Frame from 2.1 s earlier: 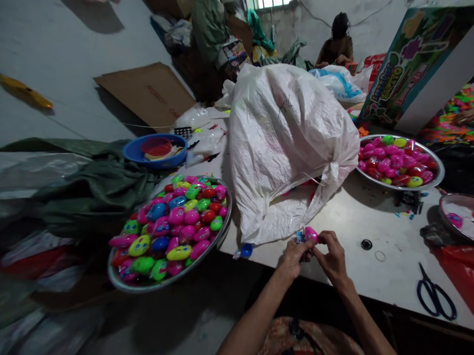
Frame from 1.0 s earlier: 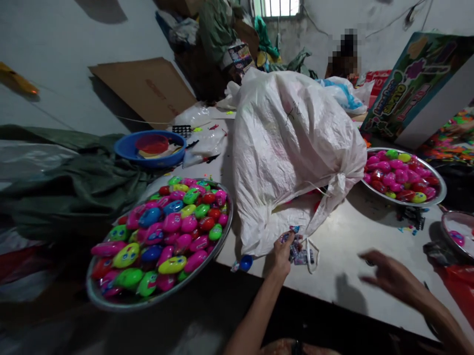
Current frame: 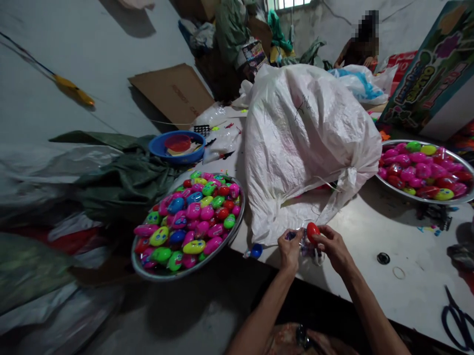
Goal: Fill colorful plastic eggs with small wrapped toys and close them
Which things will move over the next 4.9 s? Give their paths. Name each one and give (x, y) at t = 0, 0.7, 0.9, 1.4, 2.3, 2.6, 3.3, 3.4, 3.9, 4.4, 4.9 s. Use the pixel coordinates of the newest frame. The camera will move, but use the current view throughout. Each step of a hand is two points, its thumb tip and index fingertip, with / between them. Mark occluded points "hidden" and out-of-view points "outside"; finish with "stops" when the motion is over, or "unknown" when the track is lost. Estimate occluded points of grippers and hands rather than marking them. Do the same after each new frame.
bunch of printed plastic wrappers: (293, 237) (300, 241) (302, 243) (302, 241) (301, 242) (302, 244) (302, 242) (301, 243) (301, 242) (303, 246) (305, 245)
red plastic egg: (313, 232) (321, 239) (318, 245) (326, 238) (327, 244) (322, 241) (327, 238) (331, 237) (326, 243) (324, 246) (329, 241)
right hand: (313, 235)/(313, 230) (321, 244)/(319, 235) (320, 246)/(319, 241) (329, 241)/(326, 233) (331, 243)/(327, 239) (326, 242)/(322, 238) (333, 239)/(332, 234) (335, 238)/(334, 234) (331, 243)/(329, 240) (328, 245)/(326, 243) (334, 244)/(332, 236)

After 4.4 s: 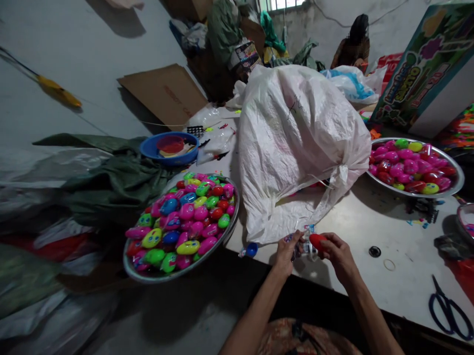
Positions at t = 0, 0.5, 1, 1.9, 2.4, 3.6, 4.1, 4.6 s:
bunch of printed plastic wrappers: (298, 243) (299, 242) (298, 239) (306, 244) (307, 246) (275, 239) (271, 247) (274, 242)
red plastic egg: (318, 242) (322, 237) (316, 240) (320, 246) (324, 254) hidden hidden hidden
left hand: (302, 233)/(305, 235) (301, 230)/(302, 238) (308, 233)/(311, 235) (319, 244)/(318, 246) (323, 254)/(323, 252) (283, 233)/(277, 234) (275, 238)/(273, 238) (280, 235)/(280, 237)
right hand: (321, 240)/(320, 238) (326, 239)/(325, 232) (319, 246)/(321, 239) (318, 256)/(324, 239) (319, 266)/(322, 244) (304, 182)/(305, 177) unknown

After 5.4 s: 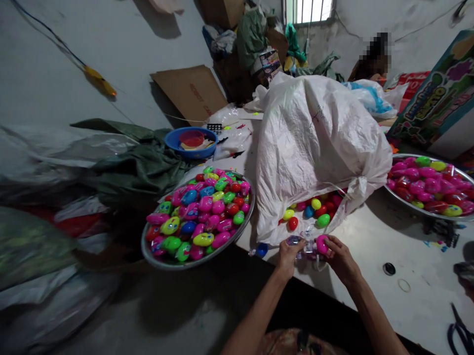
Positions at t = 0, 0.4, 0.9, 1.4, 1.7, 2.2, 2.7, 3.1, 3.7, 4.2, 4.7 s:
bunch of printed plastic wrappers: (296, 243) (297, 243) (300, 248) (302, 249) (308, 247) (318, 252) (312, 251) (299, 243) (308, 248) (312, 249) (314, 250)
pink plastic egg: (322, 245) (324, 243) (321, 242) (323, 248) (324, 249) (330, 254) hidden hidden hidden hidden hidden
green plastic egg: (323, 221) (323, 221) (323, 221) (323, 221) (323, 221) (323, 221) (323, 221) (324, 228) (325, 240) (327, 244) (330, 243)
left hand: (306, 241)/(304, 241) (309, 242)/(304, 243) (311, 244)/(307, 247) (303, 236)/(302, 244) (317, 245)/(317, 248) (331, 256)/(330, 257) (320, 242)/(320, 242) (310, 240)/(305, 239) (320, 248)/(316, 247) (323, 251)/(320, 248) (326, 254)/(320, 247)
right hand: (325, 241)/(322, 238) (327, 244)/(326, 239) (324, 239)/(324, 238) (323, 253)/(328, 245) (330, 255)/(331, 252) (334, 265)/(337, 257) (427, 329)/(431, 317) (319, 220)/(315, 218) (335, 242)/(331, 235) (337, 244)/(332, 239) (339, 243)/(334, 238)

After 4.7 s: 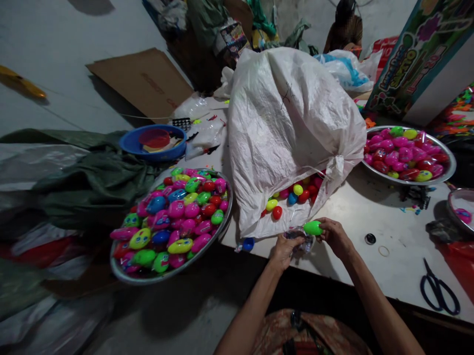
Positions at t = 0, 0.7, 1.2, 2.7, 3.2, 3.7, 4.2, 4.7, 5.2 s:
bunch of printed plastic wrappers: (296, 238) (297, 236) (299, 236) (303, 239) (309, 245) (305, 232) (284, 239) (274, 233) (289, 234)
green plastic egg: (313, 228) (323, 232) (317, 236) (315, 231) (332, 241) hidden hidden hidden hidden
yellow plastic egg: (298, 189) (298, 189) (298, 189) (298, 189) (298, 189) (298, 189) (298, 189) (295, 190) (308, 228)
left hand: (307, 240)/(302, 233) (304, 230)/(300, 236) (310, 233)/(308, 233) (316, 234)/(313, 233) (314, 228)/(319, 233) (311, 229)/(316, 232) (294, 234)/(297, 233) (281, 222)/(284, 231) (291, 222)/(293, 230)
right hand: (319, 227)/(314, 223) (331, 234)/(328, 228) (323, 242)/(322, 233) (320, 243)/(326, 229) (335, 252)/(336, 237) unknown

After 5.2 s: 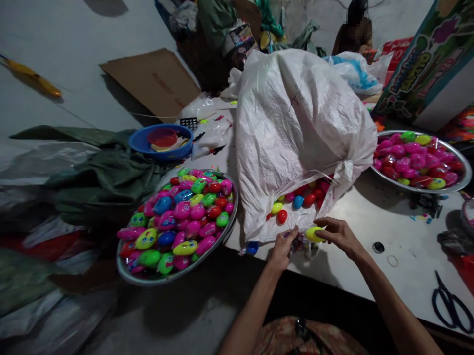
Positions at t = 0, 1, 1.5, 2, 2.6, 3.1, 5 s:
bunch of printed plastic wrappers: (295, 240) (303, 241) (314, 251) (282, 244) (278, 240) (292, 243) (300, 245)
red plastic egg: (281, 217) (281, 217) (281, 217) (281, 217) (299, 230) (313, 235) hidden
left hand: (298, 227)/(299, 235) (313, 233)/(310, 227) (328, 246)/(326, 243) (288, 233)/(289, 230) (290, 239)/(284, 242) (303, 243)/(301, 243) (307, 235)/(307, 234)
right hand: (316, 232)/(314, 226) (319, 241)/(321, 233) (326, 249)/(327, 236) (396, 294)/(399, 285) (297, 229)/(297, 223) (314, 232)/(317, 231) unknown

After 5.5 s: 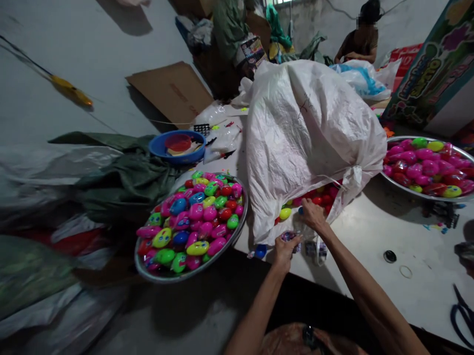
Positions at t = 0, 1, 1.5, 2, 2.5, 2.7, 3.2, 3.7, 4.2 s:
bunch of printed plastic wrappers: (291, 240) (311, 244) (312, 242) (324, 249) (309, 246) (300, 239) (298, 238) (305, 242) (307, 245)
light blue plastic egg: (302, 210) (334, 239) (329, 245) (337, 245) hidden hidden hidden hidden hidden
red plastic egg: (317, 201) (317, 201) (317, 201) (317, 201) (317, 201) (317, 201) (319, 233) (323, 243) (330, 237)
left hand: (303, 236)/(297, 236) (312, 233)/(310, 242) (321, 237)/(320, 237) (339, 248)/(335, 249) (315, 238)/(314, 235) (311, 236)/(308, 235) (309, 237)/(304, 235) (318, 246)/(311, 238) (312, 239)/(310, 246)
right hand: (302, 213)/(303, 206) (337, 242)/(341, 234) (336, 254)/(338, 245) (341, 257)/(347, 243) unknown

